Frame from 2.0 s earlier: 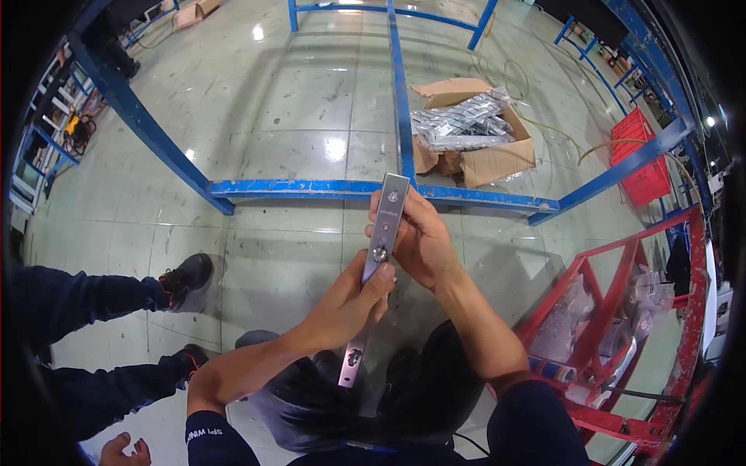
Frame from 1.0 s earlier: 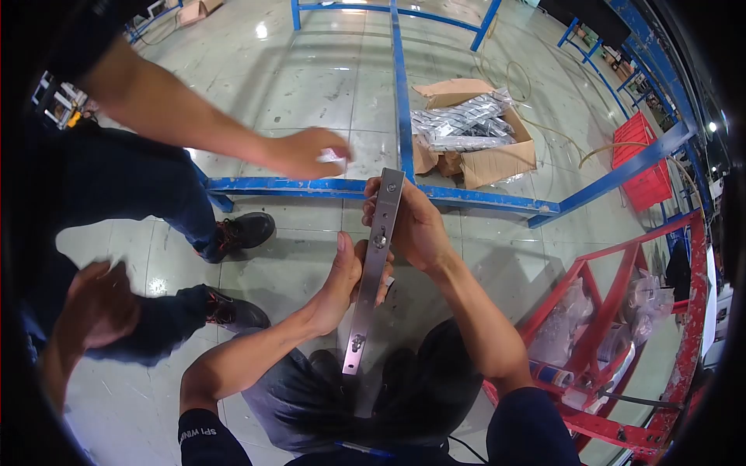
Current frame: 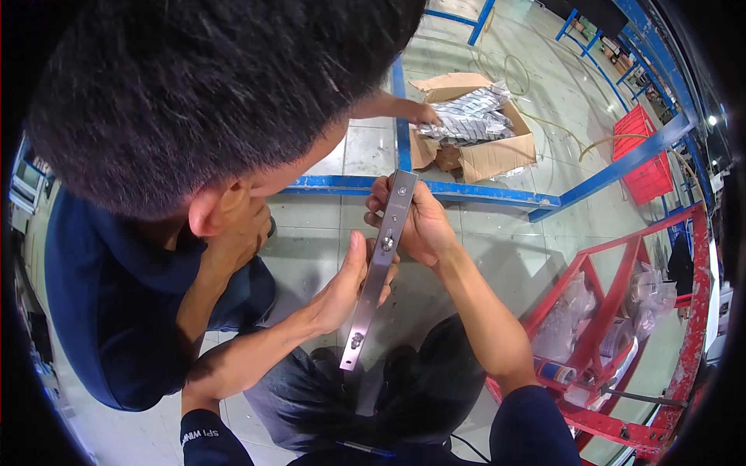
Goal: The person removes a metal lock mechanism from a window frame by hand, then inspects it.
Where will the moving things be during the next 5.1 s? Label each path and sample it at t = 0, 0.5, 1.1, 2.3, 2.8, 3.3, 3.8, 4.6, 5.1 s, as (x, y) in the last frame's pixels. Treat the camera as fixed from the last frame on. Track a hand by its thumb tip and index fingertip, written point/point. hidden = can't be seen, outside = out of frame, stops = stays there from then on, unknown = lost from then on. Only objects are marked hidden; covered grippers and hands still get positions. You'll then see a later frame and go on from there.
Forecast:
long silver metal lock mechanism: (379, 270) (367, 261) (372, 263) stops
left hand: (344, 226)/(399, 264) (345, 206)/(386, 255) (366, 205)/(391, 247) (364, 203)/(389, 246) (360, 202)/(387, 247) stops

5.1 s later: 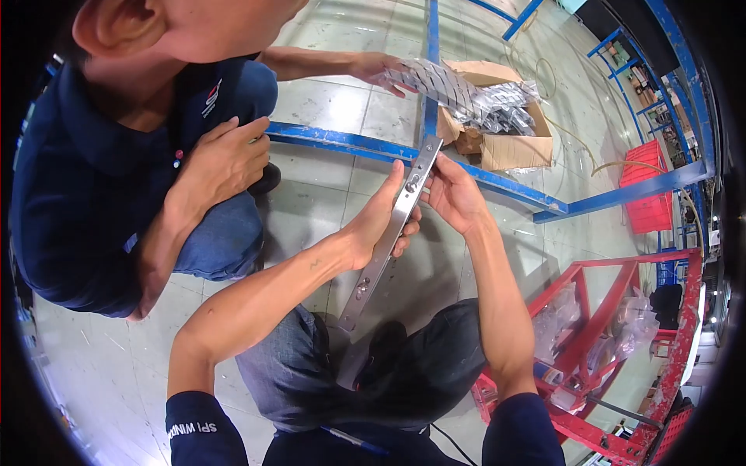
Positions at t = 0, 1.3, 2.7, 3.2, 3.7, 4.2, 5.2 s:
long silver metal lock mechanism: (393, 233) (390, 244) (370, 236) (369, 243) (381, 233) (405, 232) (418, 245)
left hand: (393, 160)/(414, 220) (406, 181)/(411, 221) (392, 198)/(388, 218) (392, 204)/(386, 219) (401, 199)/(395, 217) (432, 210)/(417, 208) (444, 245)/(427, 225)
right hand: (439, 152)/(418, 152) (421, 163)/(424, 142) (397, 236)/(394, 233) (383, 247)/(378, 244) (372, 268)/(379, 243) (433, 184)/(428, 184) (514, 144)/(480, 178)

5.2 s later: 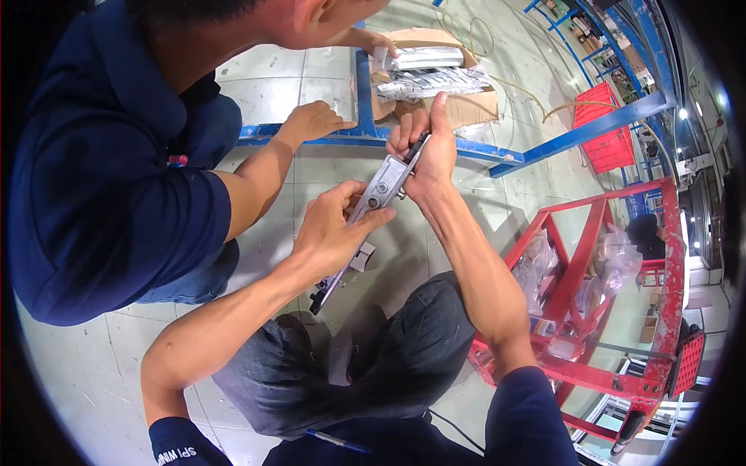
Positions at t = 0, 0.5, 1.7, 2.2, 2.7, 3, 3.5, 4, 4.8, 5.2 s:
long silver metal lock mechanism: (366, 221) (359, 215) (361, 230) (348, 209) (360, 212) (363, 215) (365, 219) (364, 221) (365, 215) (369, 213)
left hand: (393, 215)/(372, 198) (388, 209)/(369, 194) (389, 210)/(375, 200) (363, 166)/(344, 176) (348, 165)/(349, 177) (349, 164)/(351, 176) (353, 165)/(351, 179) (354, 165)/(349, 183) (365, 187)/(349, 194) (363, 183)/(349, 189)
right hand: (450, 95)/(419, 137) (466, 96)/(427, 136) (471, 92)/(426, 107) (352, 304)/(377, 278) (409, 281)/(421, 267) (411, 299)/(432, 277) (417, 297)/(434, 294) (413, 291)/(439, 283) (440, 275)/(453, 256) (445, 268)/(455, 251)

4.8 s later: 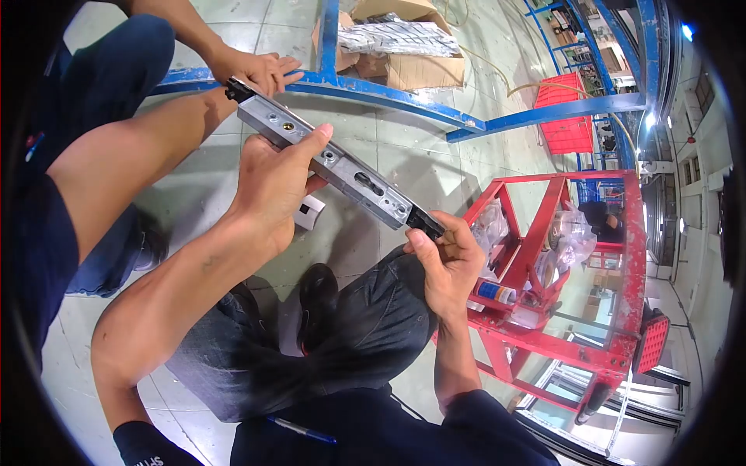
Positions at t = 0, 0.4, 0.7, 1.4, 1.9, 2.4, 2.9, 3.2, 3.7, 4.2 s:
long silver metal lock mechanism: (330, 162) (335, 159) (338, 155) (320, 155) (303, 149) (299, 143) (302, 139) (300, 134) (301, 129) (300, 140)
left hand: (334, 128)/(312, 137) (332, 123)/(313, 131) (276, 92)/(308, 118) (282, 102)/(308, 125) (275, 93)/(293, 118) (274, 87)/(279, 112) (272, 77)/(276, 108) (260, 76)/(273, 106) (269, 74)/(279, 107) (265, 82)/(276, 115)
right hand: (411, 235)/(424, 215) (417, 227)/(428, 209) (416, 226)/(430, 210) (306, 199)/(343, 83) (293, 169)/(314, 107) (288, 165)/(282, 147) (288, 163)/(276, 170) (294, 155)/(281, 165) (296, 162)/(287, 160) (294, 183)/(297, 162)

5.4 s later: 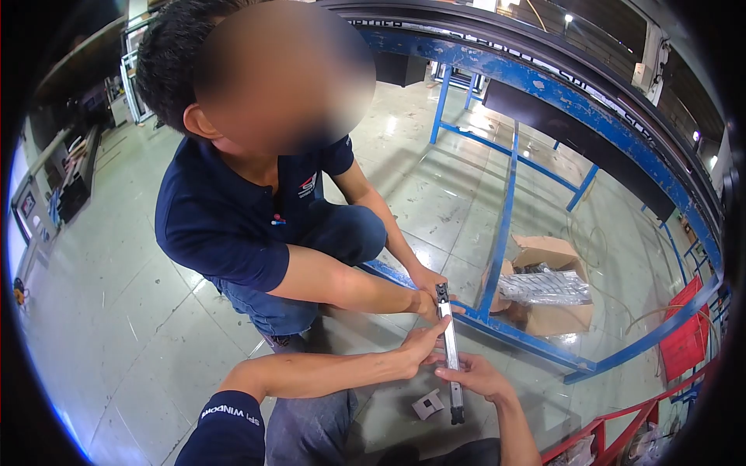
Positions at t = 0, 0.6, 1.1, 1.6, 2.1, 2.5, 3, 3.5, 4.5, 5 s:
long silver metal lock mechanism: (451, 353) (450, 351) (453, 355) (451, 355) (452, 357) (453, 357) (453, 356) (454, 356) (457, 343) (466, 341)
left hand: (448, 316)/(445, 336) (445, 315)/(444, 335) (450, 318)/(448, 339) (452, 318)/(448, 340) (455, 319)/(447, 341) (455, 320)/(446, 342) (456, 321)/(445, 343) (455, 325)/(449, 343) (455, 308)/(451, 330) (461, 307)/(461, 329)
right hand: (438, 374)/(436, 361) (441, 368)/(441, 363) (442, 368)/(443, 365) (442, 366)/(443, 364) (443, 368)/(441, 361) (442, 369)/(440, 353) (441, 370)/(440, 353) (442, 370)/(441, 361) (456, 379)/(456, 364) (459, 357)/(458, 356)

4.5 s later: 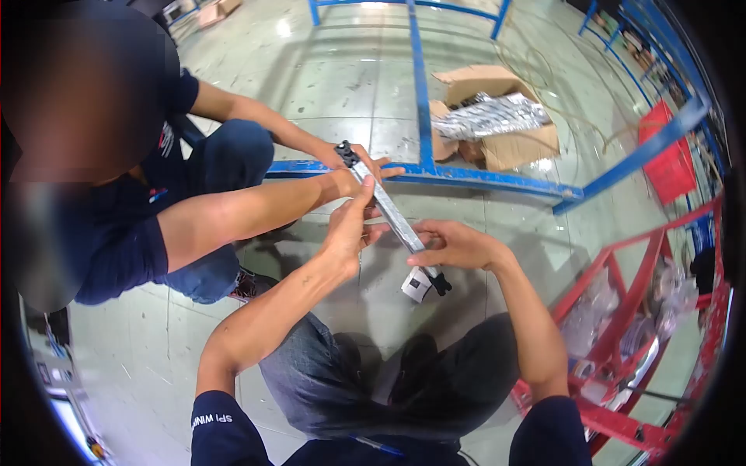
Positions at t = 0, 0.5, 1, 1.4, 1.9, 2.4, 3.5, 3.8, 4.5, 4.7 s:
long silver metal lock mechanism: (393, 216) (398, 211) (391, 210) (397, 202) (445, 189) (447, 189) (455, 179) (472, 179) (405, 191) (399, 190)
left hand: (367, 176)/(382, 202) (367, 172)/(389, 197) (328, 152)/(345, 157) (334, 150)/(357, 148) (355, 171)/(368, 162) (357, 168)/(372, 163) (349, 165)/(369, 149) (352, 174)/(364, 134) (385, 186)/(388, 166) (365, 175)/(384, 169)
right hand: (411, 260)/(408, 239) (397, 235)/(400, 232) (394, 241)/(401, 233) (401, 244)/(417, 220) (464, 191)/(472, 180) (473, 192)/(475, 181) (485, 181)/(491, 165) (496, 180)/(508, 168) (406, 202)/(440, 191) (396, 207)/(430, 198)

